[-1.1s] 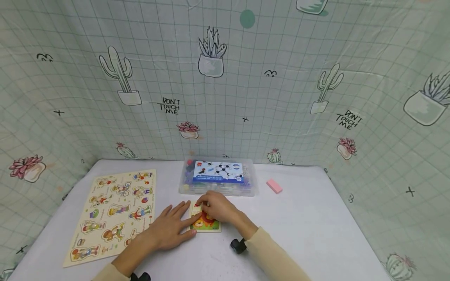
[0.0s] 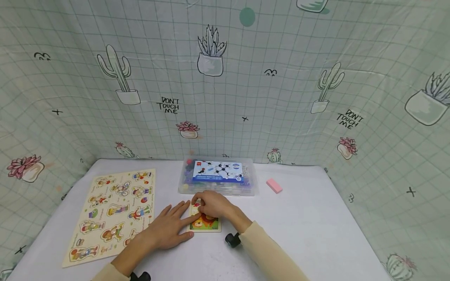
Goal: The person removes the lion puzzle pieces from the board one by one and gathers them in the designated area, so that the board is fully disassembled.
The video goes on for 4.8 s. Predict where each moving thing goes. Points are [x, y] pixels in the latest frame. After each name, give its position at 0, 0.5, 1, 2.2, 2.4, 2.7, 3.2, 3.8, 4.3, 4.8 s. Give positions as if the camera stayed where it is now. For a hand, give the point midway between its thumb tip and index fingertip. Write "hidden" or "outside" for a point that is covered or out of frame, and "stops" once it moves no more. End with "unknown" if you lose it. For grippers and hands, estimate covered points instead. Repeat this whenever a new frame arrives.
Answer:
cream puzzle piece with red logo: [195, 208] [195, 208] [195, 208] [195, 208] [195, 208] [195, 208] [195, 208] [195, 208] [197, 206] [215, 206]
right hand: [198, 205] [199, 203] [198, 204] [197, 205] [198, 205] [197, 204] [196, 204] [196, 204] [197, 202] [218, 201]

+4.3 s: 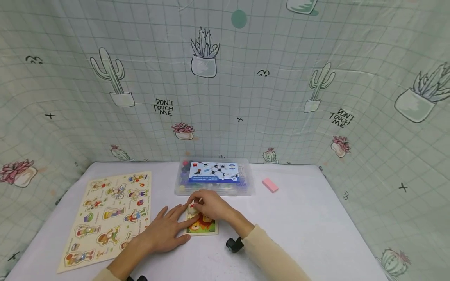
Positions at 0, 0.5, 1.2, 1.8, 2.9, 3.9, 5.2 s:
cream puzzle piece with red logo: [193, 207] [211, 206] [225, 209] [224, 209] [224, 209] hidden hidden
right hand: [194, 203] [214, 202] [227, 205] [226, 204] [226, 205] [213, 203] [200, 210]

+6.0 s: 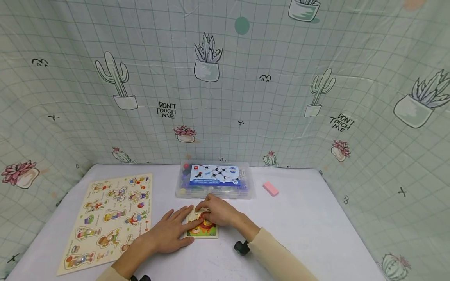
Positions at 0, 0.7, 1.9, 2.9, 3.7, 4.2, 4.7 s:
cream puzzle piece with brown mane patch: [201, 211] [202, 210] [202, 211] [213, 208] [235, 211] stops
right hand: [201, 213] [203, 207] [204, 208] [215, 203] [237, 206] stops

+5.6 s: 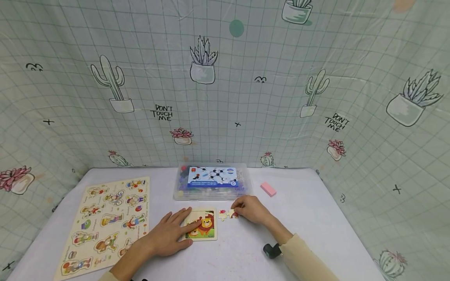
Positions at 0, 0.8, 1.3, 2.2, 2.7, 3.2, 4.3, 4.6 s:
right hand: [235, 208] [235, 209] [234, 210] [234, 210] [226, 209] [211, 216] stops

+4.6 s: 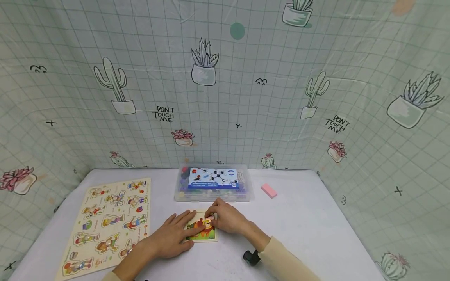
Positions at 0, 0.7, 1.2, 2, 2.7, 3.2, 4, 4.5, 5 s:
puzzle piece with mane and green leaves: [210, 216] [210, 213] [210, 215] [233, 211] [245, 215] stops
right hand: [210, 219] [210, 211] [210, 211] [234, 207] [247, 211] stops

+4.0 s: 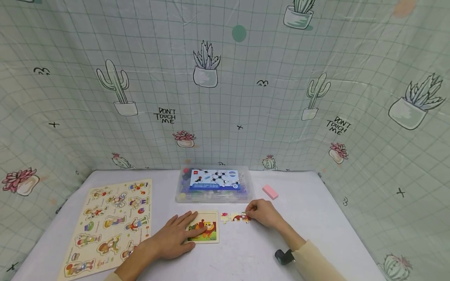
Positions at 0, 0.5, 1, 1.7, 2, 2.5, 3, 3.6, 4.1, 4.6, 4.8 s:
right hand: [248, 212] [248, 212] [247, 212] [247, 212] [247, 212] [246, 213] [247, 212] [220, 216] [198, 220] stops

